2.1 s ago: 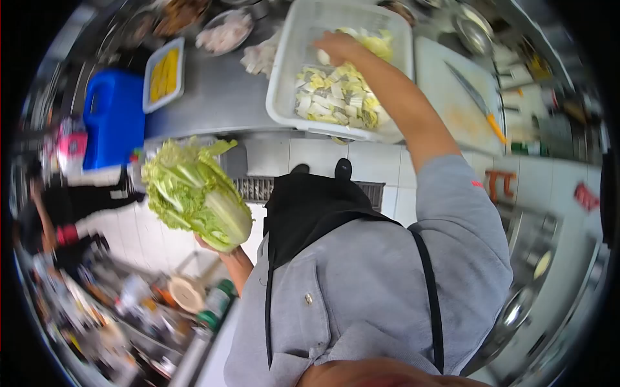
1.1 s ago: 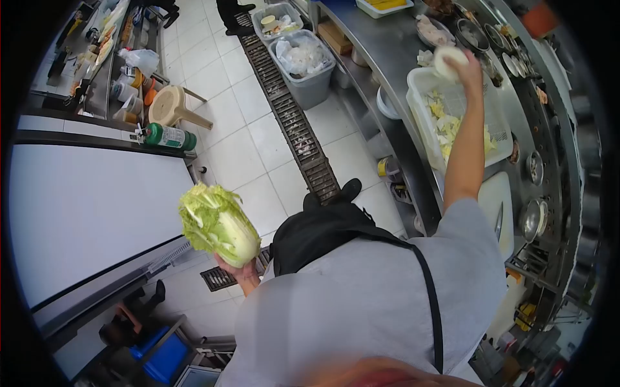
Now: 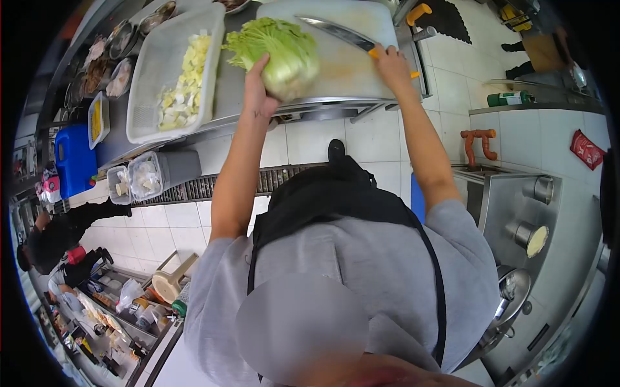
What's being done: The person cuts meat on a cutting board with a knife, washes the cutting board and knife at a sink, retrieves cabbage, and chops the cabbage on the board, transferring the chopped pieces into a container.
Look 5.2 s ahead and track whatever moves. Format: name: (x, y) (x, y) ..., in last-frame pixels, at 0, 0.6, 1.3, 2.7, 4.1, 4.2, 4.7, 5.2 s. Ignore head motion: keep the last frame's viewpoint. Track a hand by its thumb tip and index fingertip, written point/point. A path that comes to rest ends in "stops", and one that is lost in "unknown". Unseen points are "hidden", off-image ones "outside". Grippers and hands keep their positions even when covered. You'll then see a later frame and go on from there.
napa cabbage head: (276, 56) (299, 44) (301, 40) (295, 44) (292, 52) stops
long knife with orange handle: (356, 41) (383, 40) (377, 55) (375, 26) stops
round cabbage base slice: hidden hidden hidden (356, 29) (346, 70) (298, 93) (143, 191) hidden
large outer cabbage leaf: hidden hidden hidden (319, 73) (243, 138) (249, 134) (171, 193) (145, 182)
left hand: (265, 57)/(277, 55) (290, 66)/(329, 33) (314, 57)/(306, 15) (303, 20)/(293, 14) (243, 126)/(235, 123) (243, 128)/(240, 123) (140, 200)/(143, 194) (230, 206)/(235, 214)
right hand: (380, 61)/(378, 46) (391, 64)/(394, 57) (389, 89)/(394, 86) (388, 43)/(387, 31) (351, 53)/(348, 48) (296, 75)/(294, 67) (210, 181)/(204, 167) (281, 159)/(280, 151)

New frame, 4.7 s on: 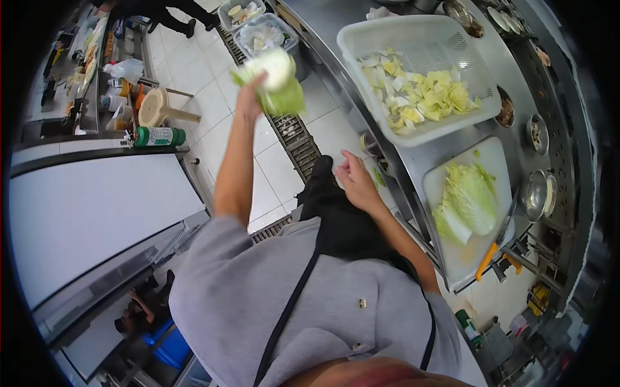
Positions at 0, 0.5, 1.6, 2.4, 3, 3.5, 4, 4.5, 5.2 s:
napa cabbage head: (469, 199) (469, 199) (469, 199) (469, 199) (464, 211) (478, 210) stops
long knife with orange handle: (499, 240) (499, 240) (499, 240) (499, 240) (493, 250) (482, 262) (487, 252) (473, 235) (483, 247)
large outer cabbage leaf: (275, 93) (263, 44) stops
torn cabbage leaf: (379, 177) (379, 177) (290, 103) hidden hidden hidden hidden hidden hidden
left hand: (263, 71)/(267, 67) (284, 158)/(276, 162) (290, 249)/(289, 248) (469, 202)/(485, 186) (461, 229)/(492, 202) (476, 227)/(502, 198) (473, 216)/(497, 200) (473, 219)/(502, 200) (468, 211)/(492, 193)
right hand: (337, 171)/(344, 152) (365, 207)/(370, 199) (295, 102)/(296, 97) (450, 271)/(449, 268) (479, 267)/(485, 263) (469, 278)/(472, 278) (473, 276)/(476, 277) (465, 246)/(467, 246) (470, 267)/(473, 269)

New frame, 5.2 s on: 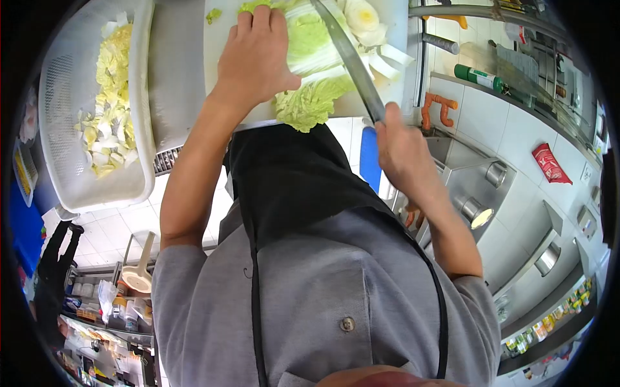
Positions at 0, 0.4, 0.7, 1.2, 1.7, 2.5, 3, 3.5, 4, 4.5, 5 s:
napa cabbage head: (295, 46) (292, 47) (292, 52) (281, 52) (278, 59) (272, 73) (281, 64) (292, 65) (294, 56) (305, 57) (318, 45)
long knife with orange handle: (360, 79) (338, 77) (345, 86) (321, 79) (318, 97) (306, 104) (296, 83) (280, 101) (268, 84) (358, 45) (379, 75)
left hand: (288, 70)/(278, 14) (288, 77)/(271, 12) (281, 83)/(261, 25) (275, 88)/(253, 30) (261, 84)/(249, 42) (250, 86)/(234, 62) (245, 89)/(229, 72) (240, 86)/(239, 82) (235, 90)/(222, 70) (292, 115)/(232, 58) (305, 92)/(246, 44)
right hand: (375, 122)/(383, 117) (344, 91)/(351, 84) (365, 138)/(375, 131) (324, 101)/(335, 91) (331, 137)/(341, 126) (320, 150)/(330, 141) (299, 117)/(310, 107) (300, 148)/(303, 137) (287, 120)/(292, 107) (413, 104)/(410, 80) (427, 131)/(422, 113)

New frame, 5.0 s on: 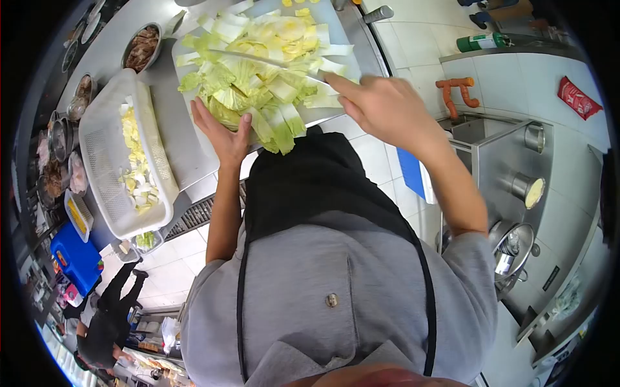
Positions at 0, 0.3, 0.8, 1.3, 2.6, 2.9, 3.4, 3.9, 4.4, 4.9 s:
napa cabbage head: (257, 75) (255, 76) (255, 75) (259, 72) (139, 93) (142, 170) (126, 164) stops
long knife with orange handle: (302, 74) (371, 30) (425, 86) (381, 42) stops
round cabbage core piece: hidden hidden hidden hidden (288, 17) (288, 17) (288, 17) (288, 17) (286, 22) (237, 37)
left hand: (256, 115)/(198, 99) (251, 114)/(197, 101) (255, 118)/(199, 100) (253, 118)/(206, 72) (115, 167)/(72, 150) (122, 200)/(90, 184) (177, 17)/(175, 8) (198, 15)/(200, 10) (213, 67)/(211, 46) (233, 52)/(227, 34)
right hand: (351, 97)/(331, 84) (425, 60)/(395, 31) (448, 104)/(444, 102) (300, 68)/(296, 30) (95, 177)/(83, 117) (109, 173)/(100, 145) (191, 21)/outside (190, 17)/(188, 10) (279, 31)/(274, 8) (238, 46)/(239, 29)

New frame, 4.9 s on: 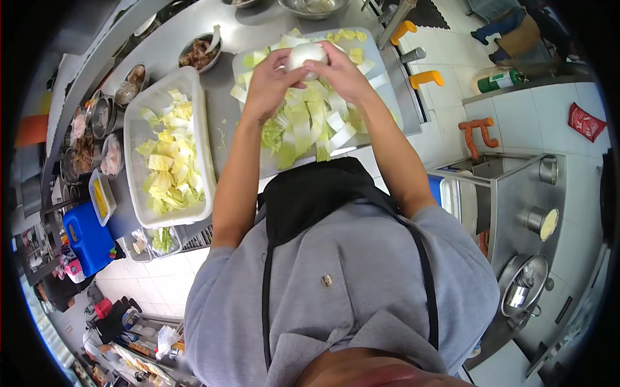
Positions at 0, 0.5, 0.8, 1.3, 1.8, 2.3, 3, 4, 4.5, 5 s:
long knife with orange handle: (415, 79) (413, 79) (468, 136) (423, 140) (411, 141) (415, 125) (398, 148) (392, 147) (371, 142) (378, 150)
round cabbage core piece: (306, 58) (379, 96) (378, 98) (373, 107) (369, 103) (371, 107) (368, 104) (362, 97) (352, 91) (397, 69)
left hand: (305, 69)/(298, 54) (372, 112)/(385, 103) (376, 110)/(368, 86) (368, 120)/(373, 107) (373, 105)/(374, 94) (367, 113)/(372, 99) (364, 103)/(368, 92) (362, 96)/(364, 93) (356, 95)/(346, 88) (398, 73)/(401, 61)
right hand: (308, 66)/(307, 52) (427, 84)/(428, 83) (481, 179)/(485, 174) (427, 176)/(431, 167) (428, 169)/(433, 166) (427, 153)/(432, 153) (406, 172)/(411, 175) (401, 168)/(405, 173) (382, 166)/(386, 169) (393, 177)/(394, 176)

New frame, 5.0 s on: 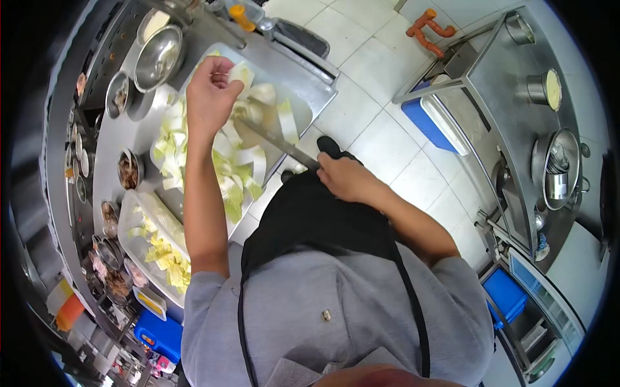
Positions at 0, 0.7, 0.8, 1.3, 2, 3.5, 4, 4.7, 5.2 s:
long knife with orange handle: (294, 153) (345, 146) (360, 140) (317, 157) (311, 145) (367, 97) (391, 86) (341, 100) (333, 77)
round cabbage core piece: (237, 77) (264, 92) (266, 95) hidden hidden hidden hidden hidden hidden
left hand: (239, 82)/(233, 68) (251, 97)/(271, 81) (249, 103)/(268, 85) (250, 147)/(253, 132) (247, 138)/(246, 133) (244, 149)/(252, 128) (293, 20)/outside (230, 91)/(214, 80) (226, 80)/(216, 74)
right hand: (321, 172)/(326, 167) (371, 171)/(379, 166) (380, 170)/(387, 167) (346, 178)/(352, 172) (346, 160)/(350, 155) (379, 130)/(381, 133) (399, 119)/(400, 123) (356, 116)/(348, 97) (351, 77)/(339, 66)

